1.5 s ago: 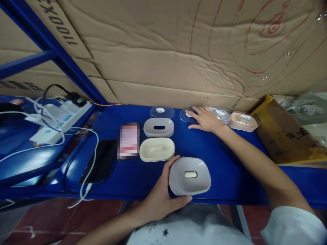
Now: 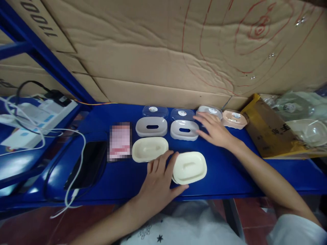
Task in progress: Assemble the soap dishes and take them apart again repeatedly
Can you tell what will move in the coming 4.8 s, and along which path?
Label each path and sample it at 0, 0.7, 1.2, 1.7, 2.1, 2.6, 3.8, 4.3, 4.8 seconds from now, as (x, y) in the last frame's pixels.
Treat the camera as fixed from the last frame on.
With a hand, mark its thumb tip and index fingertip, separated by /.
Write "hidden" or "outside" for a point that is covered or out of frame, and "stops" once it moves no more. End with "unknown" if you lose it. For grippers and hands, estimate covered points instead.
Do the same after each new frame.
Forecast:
cream soap dish base: (189, 167) (188, 145) stops
gray slotted soap dish insert: (209, 115) (209, 115) (185, 161) (191, 172) (182, 168) (187, 163) (212, 131) stops
cream soap dish base: hidden hidden (187, 163) (193, 172) (185, 167) (189, 165) (208, 178) (223, 158) (221, 152)
peach slotted soap dish insert: (234, 120) (234, 120) (234, 120) (234, 120) (234, 120) (234, 120) (234, 120) (231, 121) (227, 127)
left hand: (184, 183)/(180, 155) (190, 171)/(183, 140) (187, 173)/(171, 144) (197, 194)/(179, 152) (192, 187)/(172, 146) (192, 179)/(178, 147) (202, 199)/(205, 164) (215, 167)/(216, 148) (217, 177)/(222, 151)
right hand: (196, 131)/(193, 117) (206, 127)/(211, 106) (206, 128)/(211, 107) (202, 122)/(202, 108) (190, 198)/(173, 151) (191, 188)/(182, 152) (210, 141)/(206, 125) (226, 123)/(227, 111) unknown

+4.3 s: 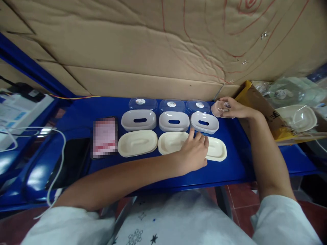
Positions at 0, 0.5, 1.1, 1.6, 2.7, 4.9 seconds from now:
cream soap dish base: (213, 148) (206, 142) stops
clear lid with sticker: (223, 108) (219, 108) (210, 110) (222, 109) (220, 107) (220, 107)
peach slotted soap dish insert: (221, 110) (212, 119) (179, 151) (185, 158) (177, 145) (227, 121)
cream soap dish base: hidden hidden (183, 150) (187, 158) (189, 160) (186, 156)
left hand: (206, 157)/(207, 138) (205, 167)/(211, 142) (189, 170)/(192, 143) (188, 182)/(194, 151) (186, 151)/(184, 130) (188, 180)/(188, 135)

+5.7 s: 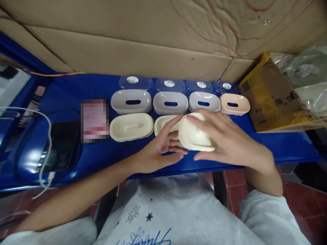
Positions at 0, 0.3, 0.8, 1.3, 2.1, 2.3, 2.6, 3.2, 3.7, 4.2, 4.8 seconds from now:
cream soap dish base: (196, 133) (244, 125) (239, 130) (241, 127) (239, 122) stops
gray slotted soap dish insert: (132, 101) (132, 101) (132, 101) (132, 101) (132, 101) (132, 101) (132, 101) (123, 92) (125, 121) (133, 123) (137, 122)
cream soap dish base: (131, 127) (131, 127) (131, 127) (131, 127) (131, 127) (131, 127) (131, 127) (128, 124) (127, 132) (134, 124) (136, 122)
left hand: (186, 156)/(187, 116) (165, 162)/(180, 152) (186, 155)/(195, 154) (203, 152)/(205, 140) (139, 116)/(142, 107) (123, 108)/(121, 105) (128, 137)/(129, 119) (119, 131)/(118, 121) (120, 131)/(124, 103) (127, 135)/(133, 108) (133, 136)/(137, 111)
right hand: (194, 156)/(186, 117) (238, 136)/(242, 108) (234, 140)/(227, 120) (238, 140)/(230, 131) (219, 137)/(211, 129) (194, 136)/(182, 133) (151, 113)/(138, 100) (128, 108)/(123, 84) (135, 137)/(123, 111) (141, 137)/(129, 115) (124, 102)/(129, 101)

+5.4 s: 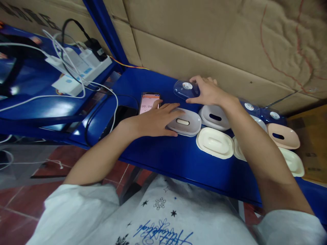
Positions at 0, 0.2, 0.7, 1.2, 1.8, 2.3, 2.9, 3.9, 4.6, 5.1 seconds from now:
gray slotted soap dish insert: (216, 118) (216, 118) (216, 118) (216, 118) (216, 118) (216, 118) (216, 118) (221, 123) (232, 142) (224, 145)
clear lid with sticker: (186, 89) (191, 92) (183, 116) (181, 118) (182, 119) (187, 121) (180, 116) (180, 117) (187, 85) (187, 84)
gray slotted soap dish insert: (183, 122) (182, 122) (182, 122) (182, 122) (182, 122) (187, 124) (179, 119) (179, 121) (188, 88) (187, 88)
cream soap dish base: (182, 122) (182, 122) (182, 122) (182, 122) (182, 122) (186, 125) hidden hidden hidden (188, 88)
left hand: (177, 133)/(184, 114) (173, 121)/(177, 102) (112, 130)/(104, 130) (107, 136)/(99, 141) (95, 139)/(87, 141) (186, 142)/(196, 120) (199, 130)/(200, 111) (188, 135)/(198, 128) (195, 88)/(198, 87) (200, 159)/(220, 127)
right hand: (186, 103)/(188, 83) (191, 107)/(192, 82) (186, 134)/(182, 106) (184, 133)/(178, 109) (185, 134)/(179, 110) (199, 138)/(195, 104) (214, 136)/(212, 120) (214, 133)/(217, 116) (223, 155)/(228, 130) (214, 159)/(217, 133)

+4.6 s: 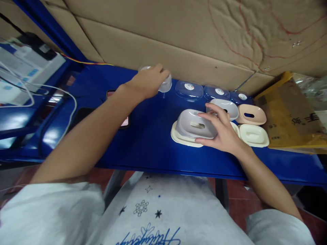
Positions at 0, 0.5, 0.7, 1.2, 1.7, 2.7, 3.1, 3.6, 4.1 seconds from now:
clear lid with sticker: (189, 90) (189, 90) (189, 90) (189, 90) (189, 90) (187, 90) (192, 99) (182, 127) (183, 128)
gray slotted soap dish insert: (197, 125) (192, 130) (191, 131) (190, 134) (189, 134) (182, 129) stops
cream soap dish base: (185, 137) (185, 137) (190, 133) (190, 135) (189, 134) (182, 129) stops
left hand: (162, 78)/(167, 77) (176, 149)/(191, 114) (178, 143)/(191, 117) (178, 145)/(192, 122) (178, 144)/(193, 120) (174, 143)/(182, 114) (173, 145)/(178, 111) (172, 143)/(182, 109) (175, 143)/(183, 113)
right hand: (196, 140)/(198, 115) (190, 145)/(189, 120) (189, 146)/(189, 123) (193, 152)/(187, 127) (193, 151)/(187, 128) (189, 104)/(188, 85) (194, 114)/(196, 94) (191, 143)/(187, 125) (192, 144)/(186, 126)

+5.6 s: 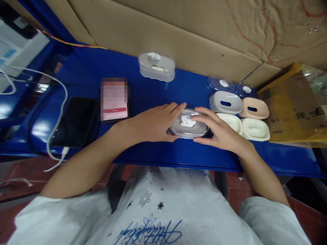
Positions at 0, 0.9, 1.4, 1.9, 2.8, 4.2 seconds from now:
clear lid with sticker: (188, 122) (193, 106) (189, 73) stops
gray slotted soap dish insert: (188, 125) (192, 110) (189, 77) stops
cream soap dish base: (186, 125) (192, 111) (190, 78) stops
gray slotted soap dish insert: (226, 103) (226, 103) (226, 103) (226, 103) (223, 103) (197, 129)
cream soap dish base: (230, 124) (230, 124) (230, 124) (231, 126) (197, 132) (199, 130)
left hand: (178, 136)/(188, 106) (179, 126)/(190, 94) (179, 123)/(184, 109) (179, 123)/(184, 111) (181, 144)/(198, 117) (185, 138)/(199, 111)
right hand: (195, 140)/(189, 120) (195, 124)/(196, 96) (192, 90)/(194, 61) (233, 123)/(230, 114) (224, 117)/(224, 97) (202, 145)/(195, 119)

